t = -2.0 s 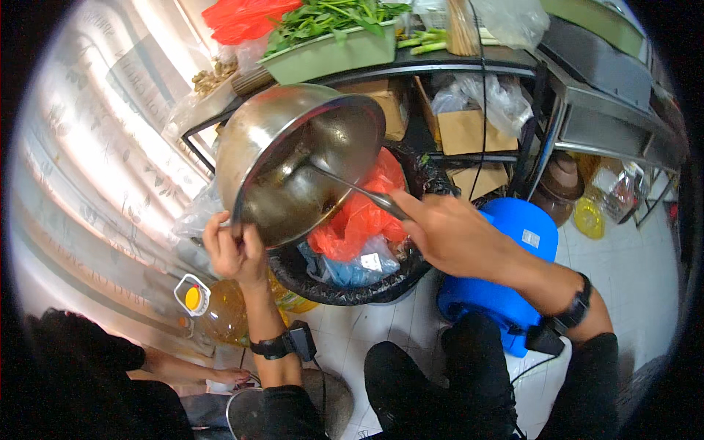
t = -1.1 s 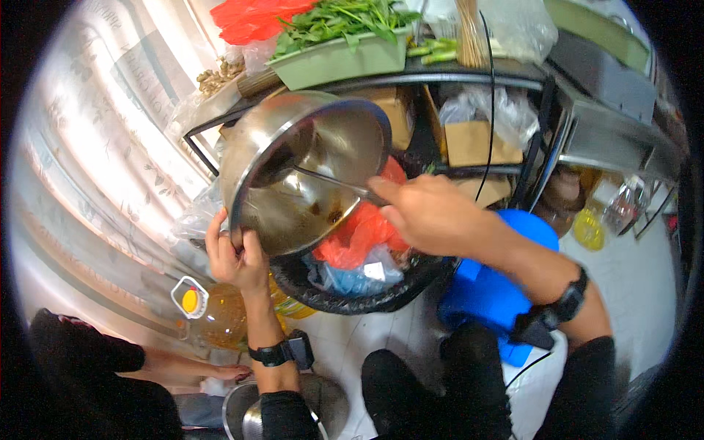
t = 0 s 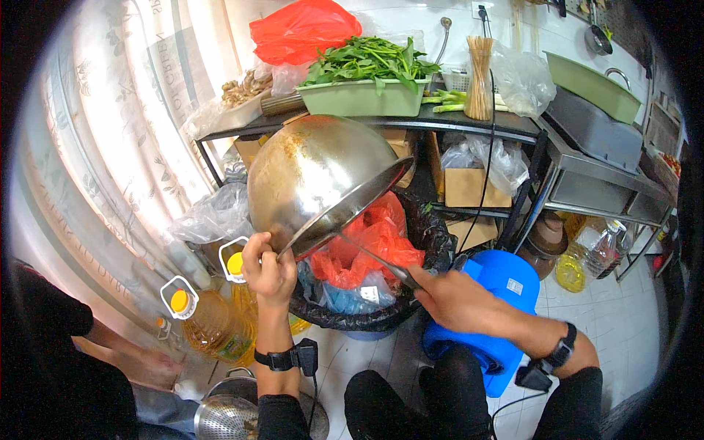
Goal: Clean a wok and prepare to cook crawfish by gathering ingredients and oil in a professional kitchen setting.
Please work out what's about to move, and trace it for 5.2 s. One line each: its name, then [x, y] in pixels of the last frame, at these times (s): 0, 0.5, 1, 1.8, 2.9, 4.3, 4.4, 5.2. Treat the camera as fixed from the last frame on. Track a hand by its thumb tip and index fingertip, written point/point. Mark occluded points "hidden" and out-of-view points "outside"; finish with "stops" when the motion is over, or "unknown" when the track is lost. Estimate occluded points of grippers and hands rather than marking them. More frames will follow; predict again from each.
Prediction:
large stainless steel bowl: [323, 184] [310, 172] [284, 166] [294, 133] [269, 269] hidden hidden hidden
long metal wok spatula: [372, 255] [385, 254] [388, 262] [416, 209] [412, 239] hidden hidden hidden
left hand: [279, 244]/[275, 250] [263, 232]/[260, 236] [230, 223]/[227, 221] [235, 209]/[231, 201] [242, 367]/[242, 372] [668, 262]/[668, 256] [674, 261]/[674, 255] unknown
right hand: [425, 291]/[420, 269] [434, 306]/[429, 285] [433, 313]/[430, 294] [448, 294]/[441, 281] [428, 288]/[427, 286] unknown

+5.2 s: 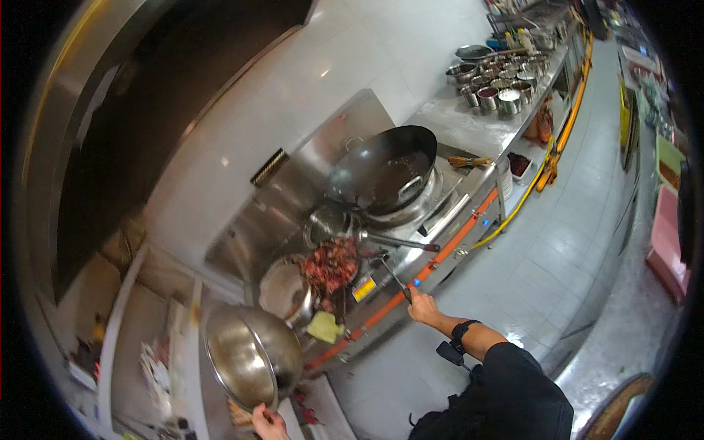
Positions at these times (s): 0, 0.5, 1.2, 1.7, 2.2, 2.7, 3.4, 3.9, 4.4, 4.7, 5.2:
large stainless steel bowl: [253, 356] [336, 199] [476, 113] [432, 104] [440, 73] [434, 101] stops
long metal wok spatula: [393, 275] hidden hidden hidden [414, 232] [414, 232] [414, 232] [414, 232] hidden hidden hidden
left hand: [263, 408]/[261, 410] [330, 257]/[327, 253] [472, 148]/[471, 149] [457, 115]/[454, 116] [466, 129]/[462, 132] [555, 260]/[552, 272] [566, 238]/[565, 239] [515, 236]/[507, 245] [411, 224]/[391, 213] [405, 227]/[392, 221] [400, 257]/[374, 251]
right hand: [411, 302]/[412, 291] [442, 298]/[442, 289] [583, 240]/[583, 243] [602, 192]/[601, 197] [489, 80]/[490, 84] [448, 109]/[447, 110] [463, 71]/[464, 71] [485, 103]/[479, 106] [514, 121]/[511, 122] [524, 68]/[524, 66] [525, 61]/[524, 61]

